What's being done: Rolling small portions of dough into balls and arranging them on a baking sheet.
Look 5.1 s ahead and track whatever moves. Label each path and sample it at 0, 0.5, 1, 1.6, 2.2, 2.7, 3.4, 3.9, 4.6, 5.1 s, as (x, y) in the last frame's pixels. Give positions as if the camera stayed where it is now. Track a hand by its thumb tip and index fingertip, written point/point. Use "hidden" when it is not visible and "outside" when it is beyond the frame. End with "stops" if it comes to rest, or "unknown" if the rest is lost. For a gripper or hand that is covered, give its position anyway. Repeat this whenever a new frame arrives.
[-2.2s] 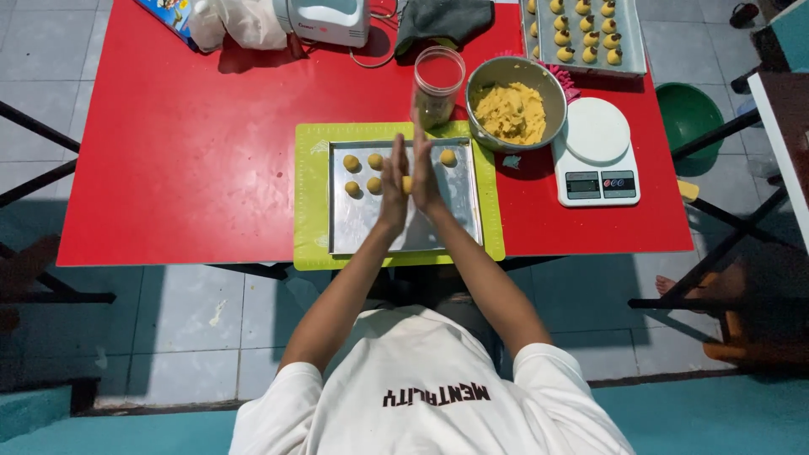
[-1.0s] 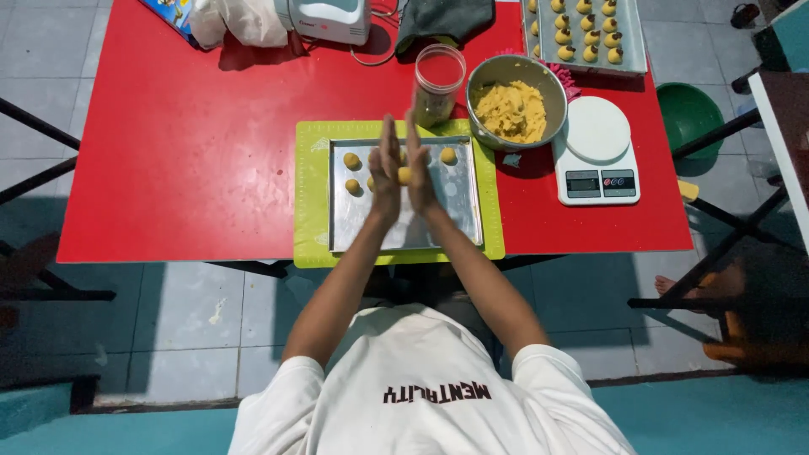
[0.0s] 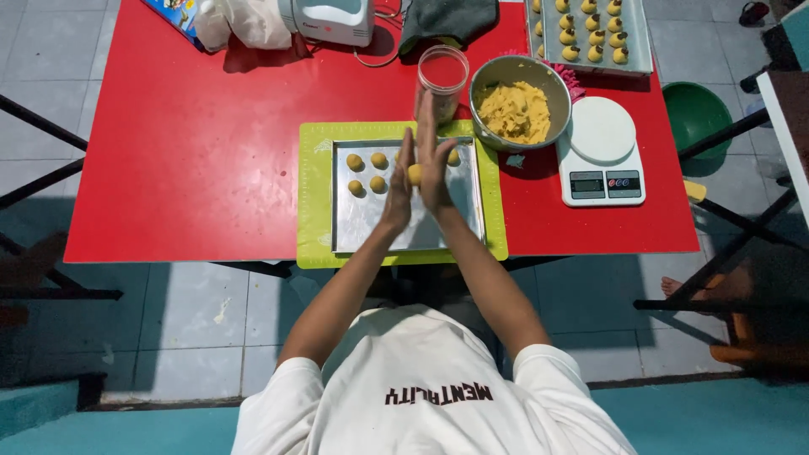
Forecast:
small yellow dough ball: (415, 174) (402, 182) (396, 187) (419, 190) (400, 192) (408, 186) (410, 188) (408, 184) (406, 184) (395, 188)
left hand: (393, 165)/(408, 129) (374, 161)/(395, 126) (359, 156)/(383, 120) (388, 192)/(411, 147) (369, 174)/(392, 122) (381, 193)/(398, 131) (392, 188)/(404, 138) (389, 181)/(406, 137) (382, 173)/(398, 134) (357, 163)/(379, 123)
right hand: (455, 146)/(426, 91) (433, 161)/(409, 118) (445, 151)/(421, 102) (458, 162)/(429, 100) (444, 158)/(425, 92) (438, 146)/(419, 95) (432, 151)/(417, 106) (420, 150)/(417, 115) (424, 147)/(421, 107) (419, 164)/(413, 124)

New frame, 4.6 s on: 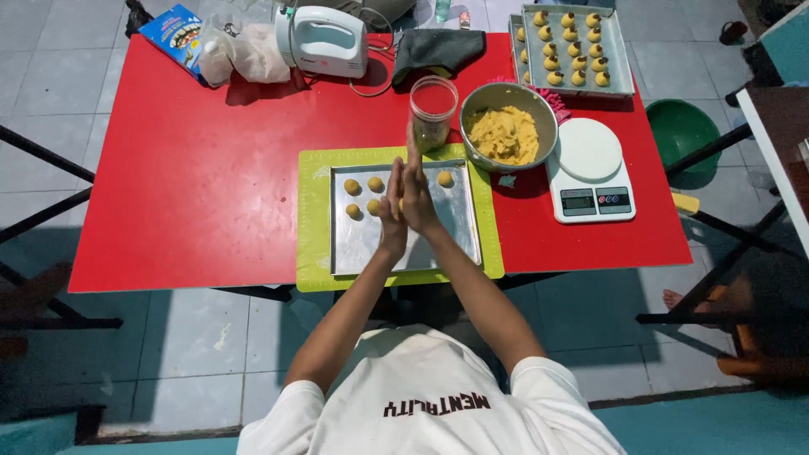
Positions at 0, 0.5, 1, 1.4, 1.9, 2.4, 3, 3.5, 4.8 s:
small yellow dough ball: (401, 205) (391, 208) (383, 206) (388, 203) (400, 201) (384, 210) (402, 202) (390, 213) (398, 211)
left hand: (378, 194)/(392, 157) (354, 186)/(374, 147) (363, 177)/(388, 150) (369, 188)/(382, 152) (372, 197)/(387, 156) (352, 190)/(369, 144) (370, 201)/(383, 150) (357, 198)/(369, 150) (367, 198)/(375, 149)
right hand: (416, 170)/(414, 132) (413, 185)/(407, 148) (404, 187)/(398, 150) (409, 184)/(400, 148) (415, 170)/(402, 137) (406, 195)/(391, 159) (414, 179)/(396, 146) (413, 201)/(391, 150) unknown

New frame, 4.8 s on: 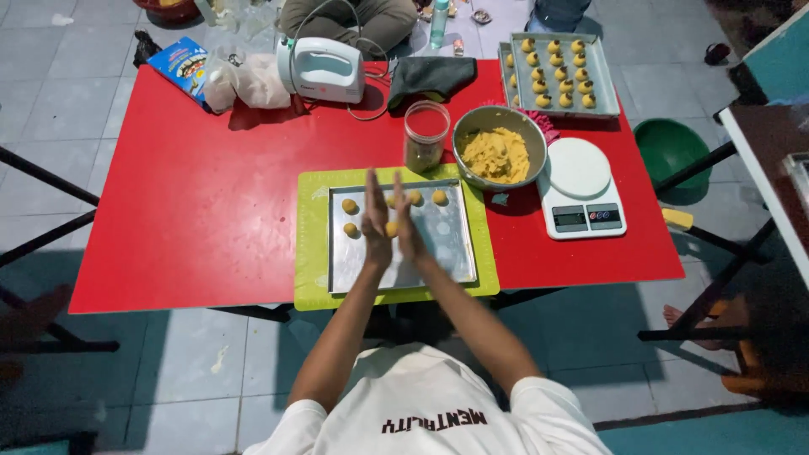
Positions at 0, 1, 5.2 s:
left hand: (361, 217)/(370, 170) (375, 221)/(383, 176) (373, 235)/(378, 178)

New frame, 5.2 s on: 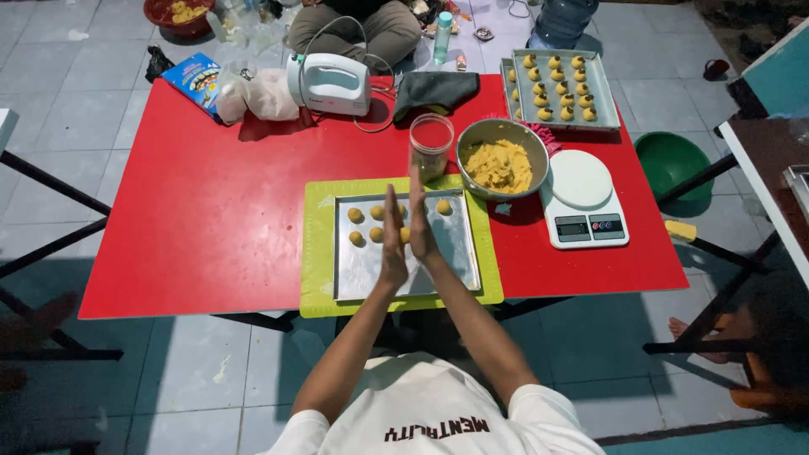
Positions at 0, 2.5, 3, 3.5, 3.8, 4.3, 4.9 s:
left hand: (383, 246)/(387, 191) (370, 234)/(369, 184) (389, 232)/(387, 188) (378, 238)/(379, 182) (361, 224)/(362, 180) (386, 224)/(370, 182) (379, 235)/(378, 186)

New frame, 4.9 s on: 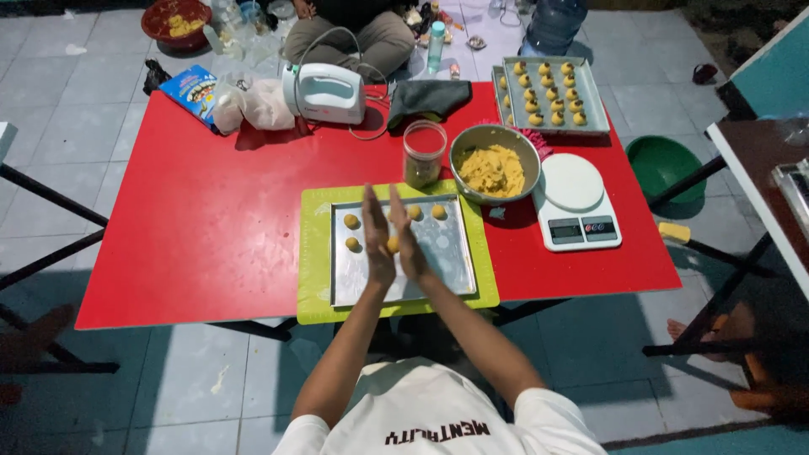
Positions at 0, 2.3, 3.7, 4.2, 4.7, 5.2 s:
right hand: (409, 226)/(385, 196) (414, 214)/(396, 178) (417, 210)/(400, 177) (413, 226)/(391, 191) (417, 214)/(397, 178) (405, 228)/(387, 195)

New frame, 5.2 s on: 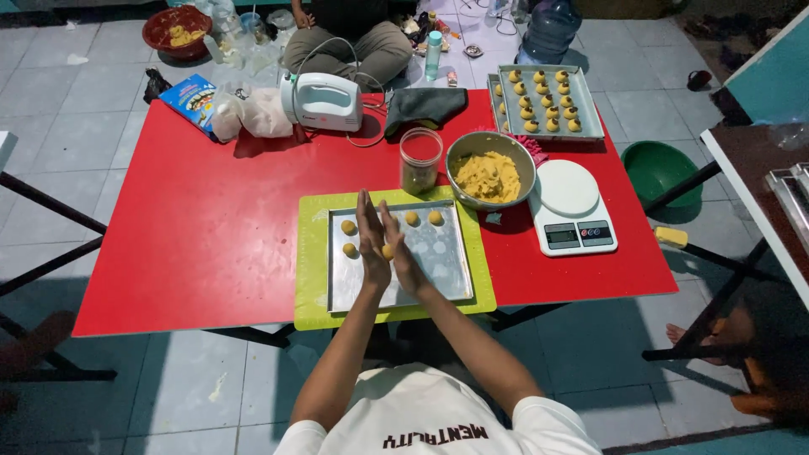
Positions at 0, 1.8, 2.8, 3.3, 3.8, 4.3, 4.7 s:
right hand: (403, 232)/(385, 199) (418, 236)/(387, 199) (412, 239)/(384, 197) (413, 227)/(391, 191) (415, 233)/(386, 194) (415, 219)/(396, 186) (416, 219)/(392, 190)

